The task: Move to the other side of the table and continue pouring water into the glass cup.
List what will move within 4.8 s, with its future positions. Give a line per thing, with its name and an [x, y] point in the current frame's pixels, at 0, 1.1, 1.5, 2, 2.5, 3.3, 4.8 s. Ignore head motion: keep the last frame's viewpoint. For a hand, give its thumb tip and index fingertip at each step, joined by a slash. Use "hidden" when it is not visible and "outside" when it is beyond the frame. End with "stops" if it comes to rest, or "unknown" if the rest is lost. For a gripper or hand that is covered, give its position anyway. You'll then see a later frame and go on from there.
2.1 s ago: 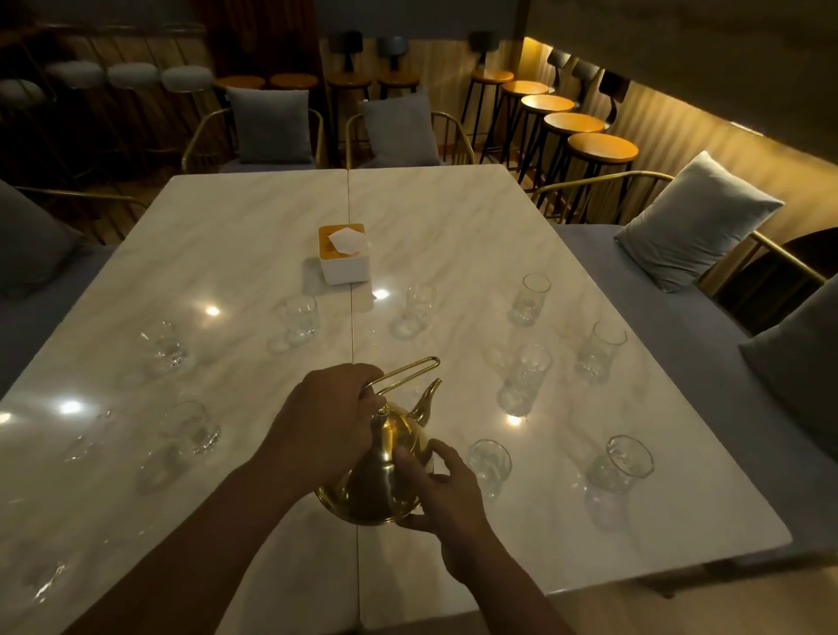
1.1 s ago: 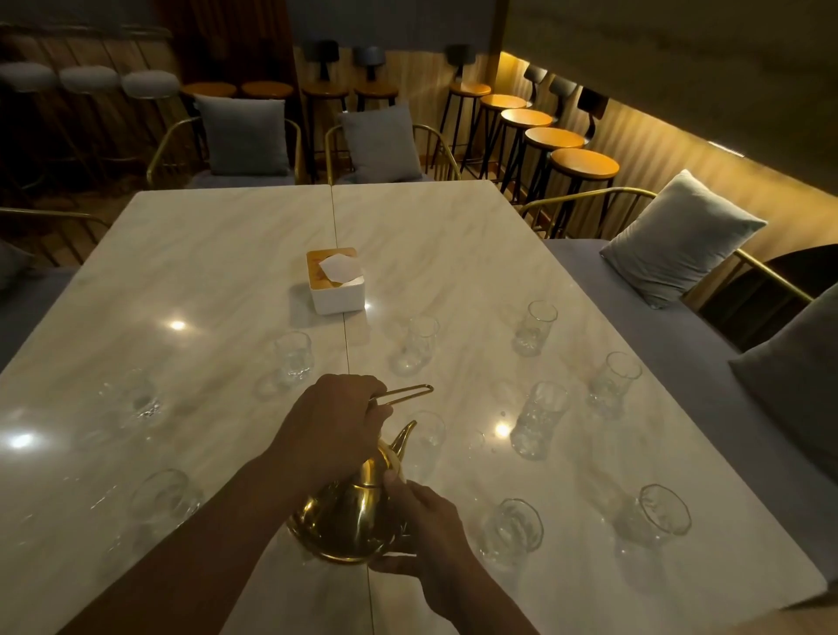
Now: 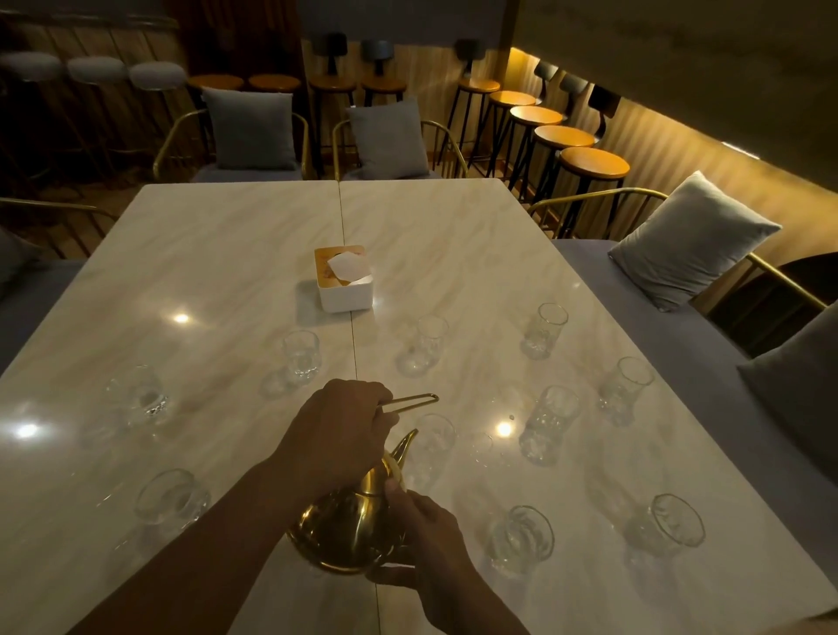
gold metal kettle: [351, 517] [350, 517] [351, 518] [365, 497] [398, 393] [407, 359] [408, 354]
left hand: [402, 404]/[396, 385] [406, 402]/[399, 382] [401, 406]/[397, 385] [381, 416]/[381, 387] [403, 320]/[397, 300] [424, 287]/[414, 276] [431, 273]/[418, 267]
right hand: [378, 483]/[383, 498] [383, 481]/[382, 495] [385, 481]/[384, 492] [383, 478]/[414, 461] [413, 384]/[432, 374] [422, 341]/[418, 358] [424, 333]/[418, 354]

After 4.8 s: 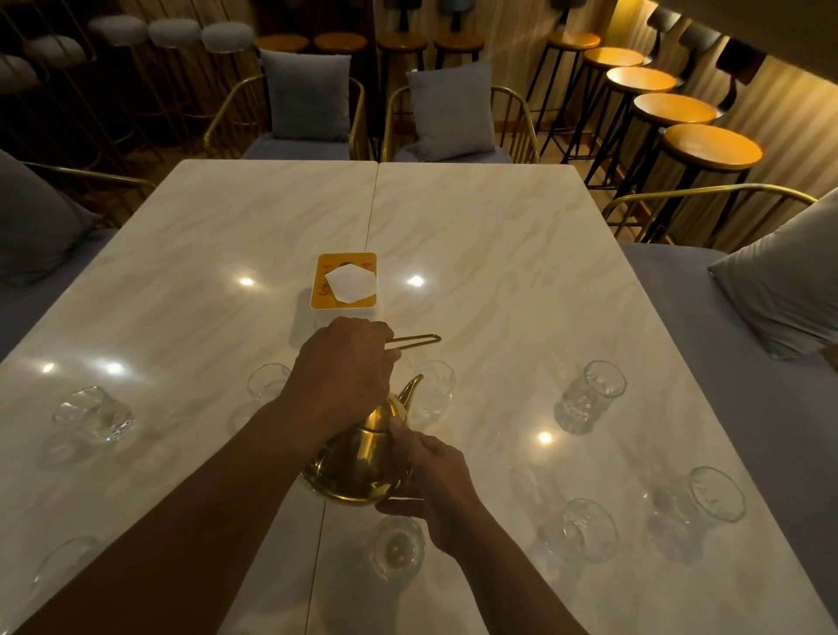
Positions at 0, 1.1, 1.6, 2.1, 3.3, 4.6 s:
gold metal kettle: [360, 454] [364, 456] [374, 452] [402, 474] outside outside
left hand: [400, 349]/[390, 332] [406, 345]/[393, 331] [380, 374]/[371, 350] [386, 425]/[390, 384] [612, 571]/[598, 522] [638, 569]/[617, 514]
right hand: [393, 420]/[395, 431] [398, 420]/[394, 435] [396, 428]/[416, 419] [419, 459]/[445, 438] [550, 632]/[550, 604] outside/[537, 613]

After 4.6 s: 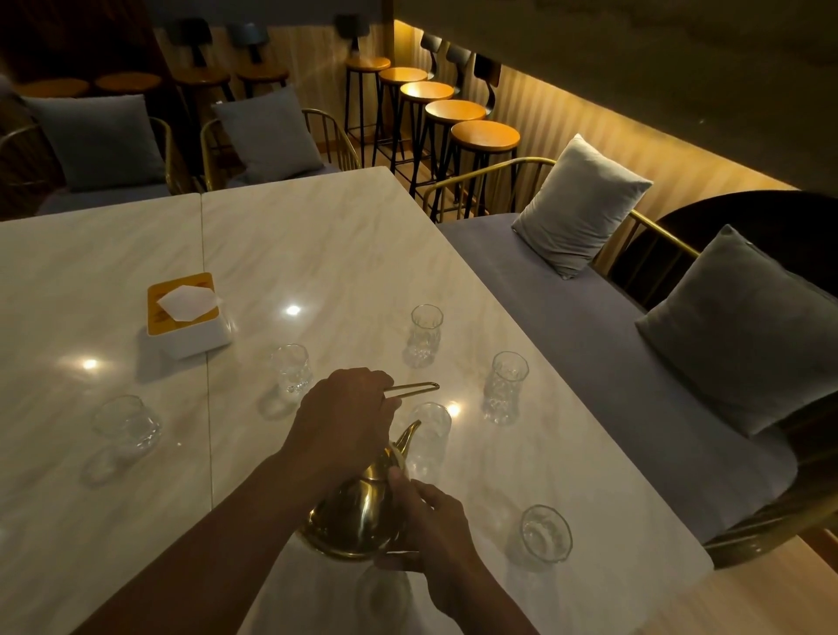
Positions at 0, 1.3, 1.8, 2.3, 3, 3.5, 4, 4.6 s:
gold metal kettle: [359, 507] [381, 502] [384, 503] [379, 500] [419, 610] outside outside outside
left hand: [404, 392]/[395, 370] [417, 380]/[405, 369] [424, 382]/[410, 369] [402, 402]/[392, 380] [474, 523]/[463, 473] [566, 598]/[548, 540] [590, 574]/[568, 534] [600, 581]/[576, 544]
right hand: [387, 469]/[390, 480] [402, 464]/[398, 483] [405, 462]/[402, 481] [403, 473]/[407, 470] [447, 585]/[467, 549] outside outside outside

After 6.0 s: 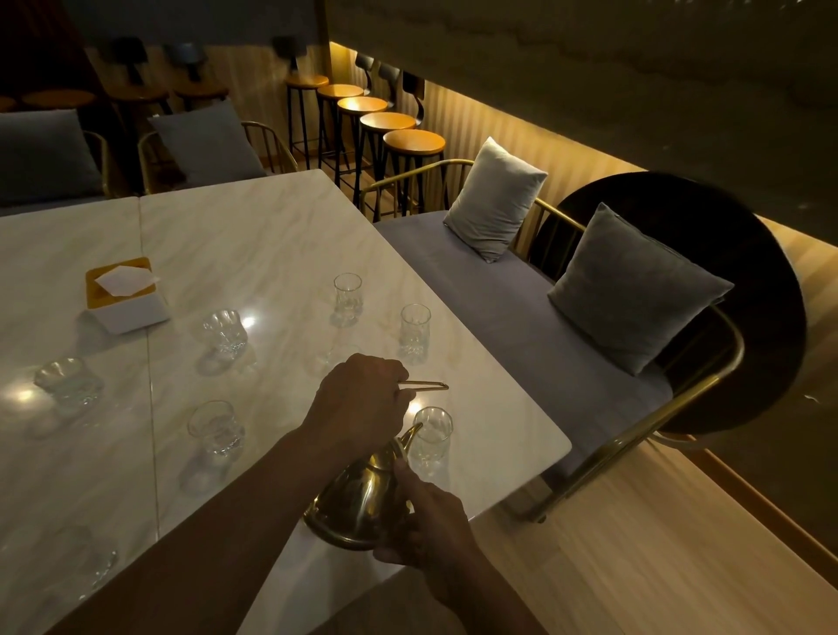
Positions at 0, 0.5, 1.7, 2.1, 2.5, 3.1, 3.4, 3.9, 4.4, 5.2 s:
gold metal kettle: [361, 498] [351, 498] [383, 348] [406, 328] [414, 329] stops
left hand: [420, 386]/[410, 370] [408, 392]/[400, 374] [399, 272]/[389, 260] [415, 257]/[402, 251] [422, 255]/[408, 251] [426, 251]/[414, 247] [428, 249]/[414, 245] [430, 248]/[417, 245] [432, 245]/[417, 240] [433, 243]/[418, 238]
right hand: [393, 467]/[386, 485] [383, 468]/[383, 485] [403, 332]/[411, 337] [419, 311]/[413, 327] [425, 307]/[417, 329] stops

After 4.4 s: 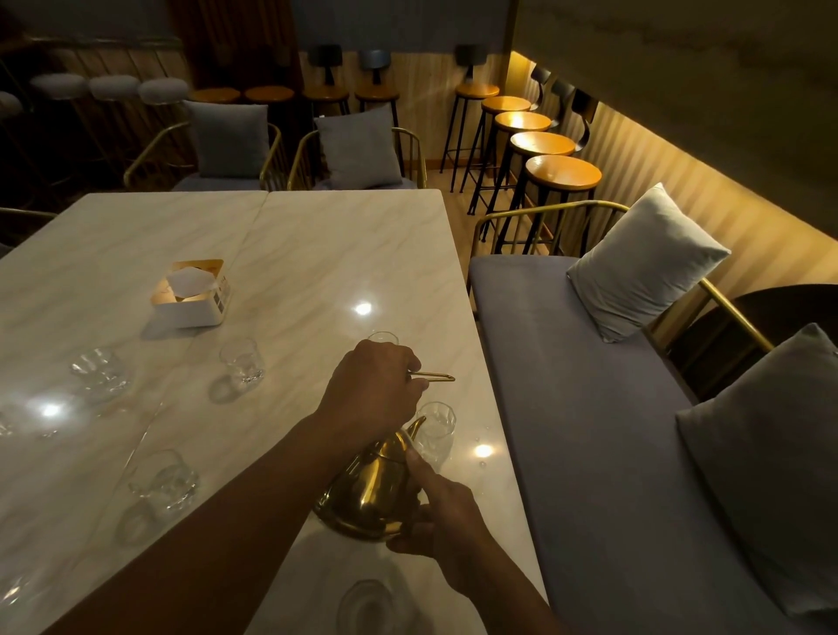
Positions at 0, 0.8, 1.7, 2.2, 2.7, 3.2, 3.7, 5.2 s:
gold metal kettle: [369, 487] [369, 489] [360, 469] [299, 393] [296, 365] [306, 357] stops
left hand: [432, 375]/[421, 356] [432, 374]/[421, 355] [366, 389]/[364, 364] [323, 308]/[318, 290] [340, 279]/[336, 267] [353, 280]/[348, 269] [354, 279]/[350, 268] [357, 276]/[354, 262]
right hand: [407, 451]/[399, 472] [407, 451]/[399, 472] [380, 455]/[401, 445] [328, 377]/[354, 375] [325, 341]/[336, 364] [334, 336]/[330, 358] stops

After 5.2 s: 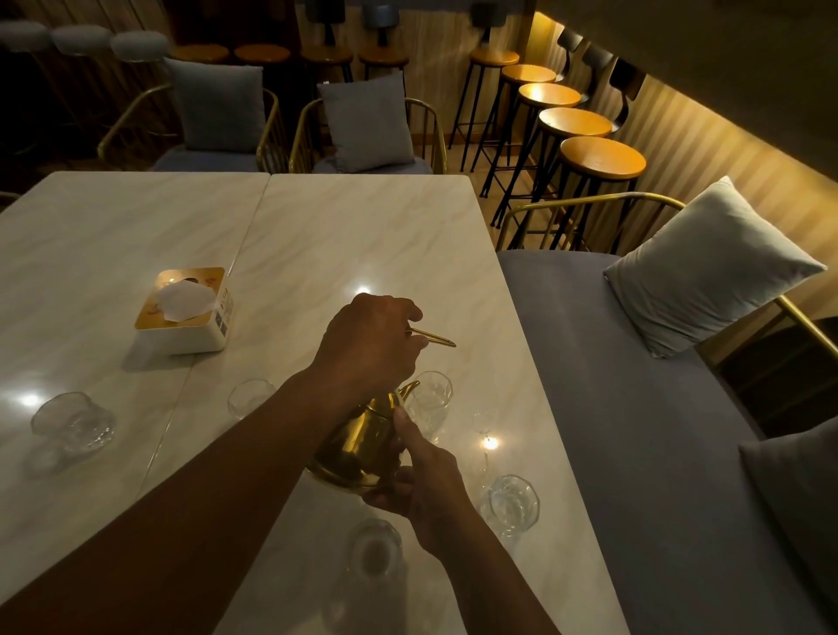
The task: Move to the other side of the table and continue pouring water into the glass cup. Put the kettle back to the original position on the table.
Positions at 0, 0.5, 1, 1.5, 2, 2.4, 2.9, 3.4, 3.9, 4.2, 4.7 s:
gold metal kettle: [359, 444] [359, 445] [359, 449] [359, 447] [369, 439] [272, 503] outside hidden outside outside outside
left hand: [431, 335]/[421, 311] [432, 336]/[423, 310] [430, 341]/[420, 312] [404, 359]/[396, 324] [361, 387]/[360, 360] [228, 448]/[225, 412] outside unknown
right hand: [394, 413]/[381, 435] [394, 412]/[381, 433] [395, 417]/[382, 439] [388, 424]/[397, 429] [386, 437]/[416, 403] [314, 498]/[349, 425] outside outside outside outside outside

